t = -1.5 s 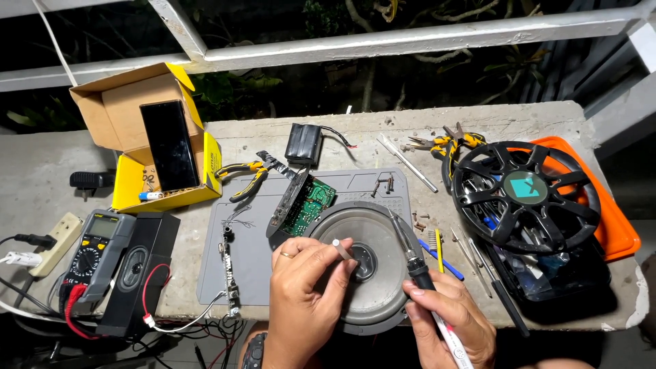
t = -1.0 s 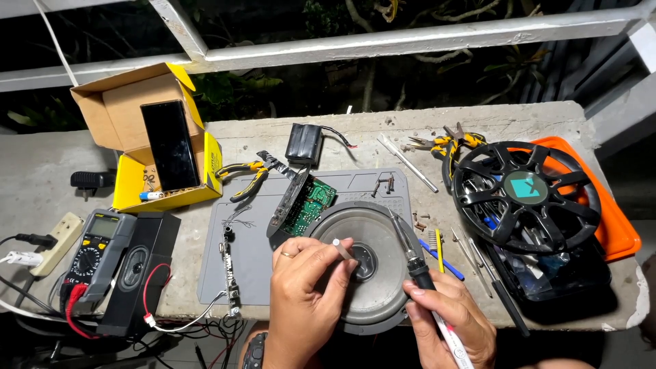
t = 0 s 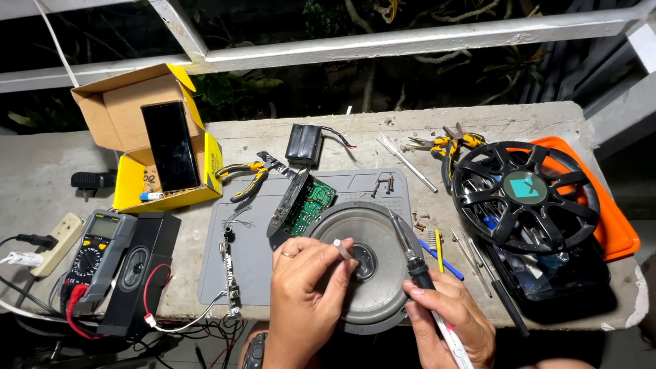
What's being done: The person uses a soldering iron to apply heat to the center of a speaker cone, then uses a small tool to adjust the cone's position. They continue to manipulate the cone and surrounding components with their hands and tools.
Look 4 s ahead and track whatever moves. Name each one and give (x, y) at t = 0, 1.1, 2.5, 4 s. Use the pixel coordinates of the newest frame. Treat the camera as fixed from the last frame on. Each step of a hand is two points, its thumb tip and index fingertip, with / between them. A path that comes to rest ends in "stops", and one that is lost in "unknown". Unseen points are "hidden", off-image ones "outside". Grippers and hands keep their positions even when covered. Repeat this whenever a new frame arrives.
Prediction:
left hand: (351, 261)/(352, 244) (353, 261)/(353, 246) (351, 261)/(353, 245) (332, 258)/(340, 230)

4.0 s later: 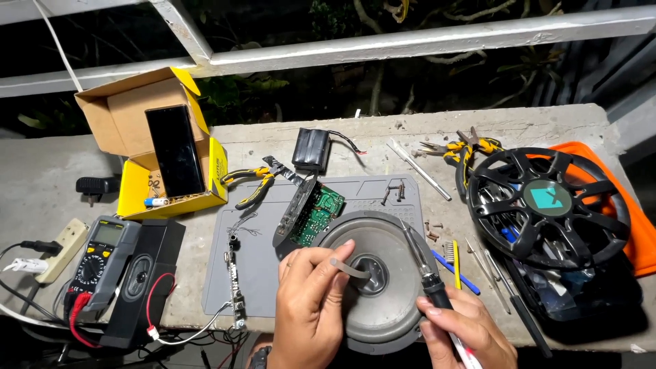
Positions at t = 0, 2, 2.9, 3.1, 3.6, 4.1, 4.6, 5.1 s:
soldering iron: (437, 293) hidden (466, 360) outside outside (387, 272) (377, 251) (380, 272)
left hand: (341, 274)/(350, 245) (348, 271)/(351, 258) (347, 281)/(350, 260) (340, 283)/(345, 260) (333, 287)/(346, 255) (342, 288)/(349, 253) (322, 301)/(327, 267) outside/(371, 284)

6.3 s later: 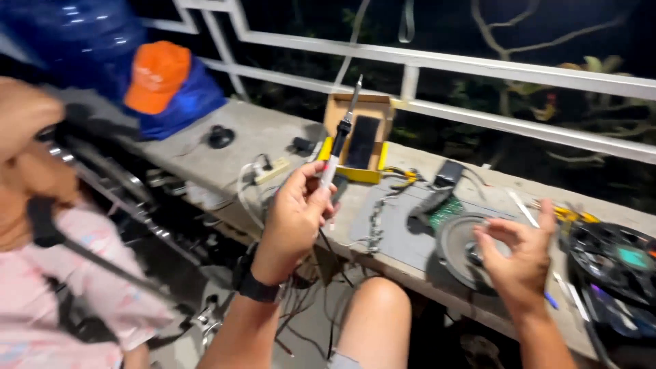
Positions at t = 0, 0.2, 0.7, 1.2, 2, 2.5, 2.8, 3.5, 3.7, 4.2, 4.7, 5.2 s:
soldering iron: (339, 141) (256, 141) (221, 151) (250, 156) (251, 152) (252, 149) (253, 153) (253, 153) (253, 153) hidden hidden hidden
translucent glue stick: (482, 228) (482, 229) (484, 231) (499, 240) (479, 226) (479, 226) (482, 233) (487, 238) (490, 238) (493, 239) (498, 242) (493, 240)
left hand: (326, 189)/(328, 167) (240, 180)/(245, 159) (209, 175)/(209, 166) (239, 167)/(238, 162) (240, 162)/(237, 158) (235, 154)/(241, 154) (252, 168)/(259, 179) (434, 204)/(435, 203) (433, 193)/(435, 193) (453, 206)/(454, 207) (456, 210)/(458, 211) (456, 212)/(458, 213)
right hand: (479, 233)/(508, 214) (477, 232)/(542, 199) (477, 233)/(480, 230) (486, 248)/(486, 245) (474, 228)/(526, 196) (477, 228)/(523, 193) (480, 239)/(518, 205) (481, 240)/(483, 235) (484, 242)/(485, 233) (488, 246)/(492, 233) (489, 249)/(495, 236) (483, 248)/(485, 237)

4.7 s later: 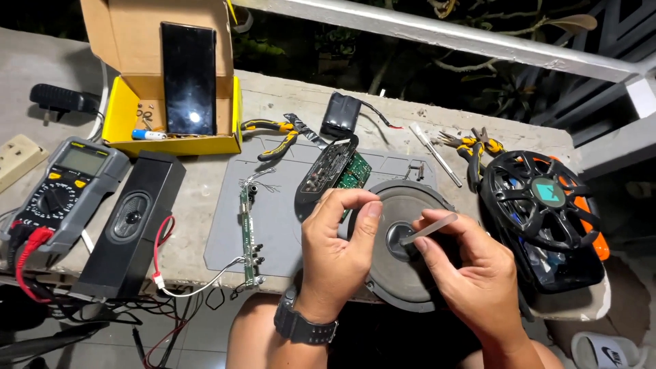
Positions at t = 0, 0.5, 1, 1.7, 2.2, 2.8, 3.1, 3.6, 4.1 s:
translucent glue stick: (430, 228) (426, 230) stops
left hand: (373, 204)/(375, 204) (371, 205)/(375, 204) (376, 207)/(378, 208) (398, 220)/(401, 216) (402, 223)/(405, 217) (411, 233)/(416, 222) (371, 207)/(386, 191) (375, 210)/(389, 195) (338, 201)/(345, 179)
right hand: (419, 241)/(424, 220) (413, 244)/(415, 226) (415, 242)/(408, 233) (416, 243)/(410, 232) (414, 243)/(407, 233) (413, 248)/(409, 240) (413, 247)/(406, 239) (412, 247)/(413, 246) (410, 247)/(411, 242)

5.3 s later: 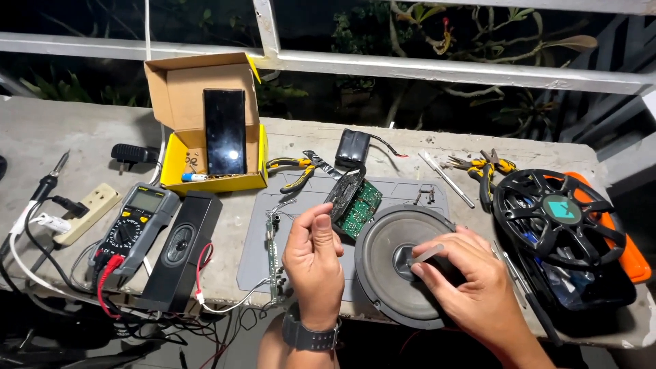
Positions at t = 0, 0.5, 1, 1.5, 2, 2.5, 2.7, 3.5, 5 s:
left hand: (323, 219)/(331, 209) (329, 220)/(332, 208) (333, 220)/(336, 210) (333, 219)/(338, 211) (340, 220)/(344, 214) (343, 222)/(347, 215) (343, 222)/(348, 215) (346, 224)/(349, 215) (423, 259)/(425, 255)

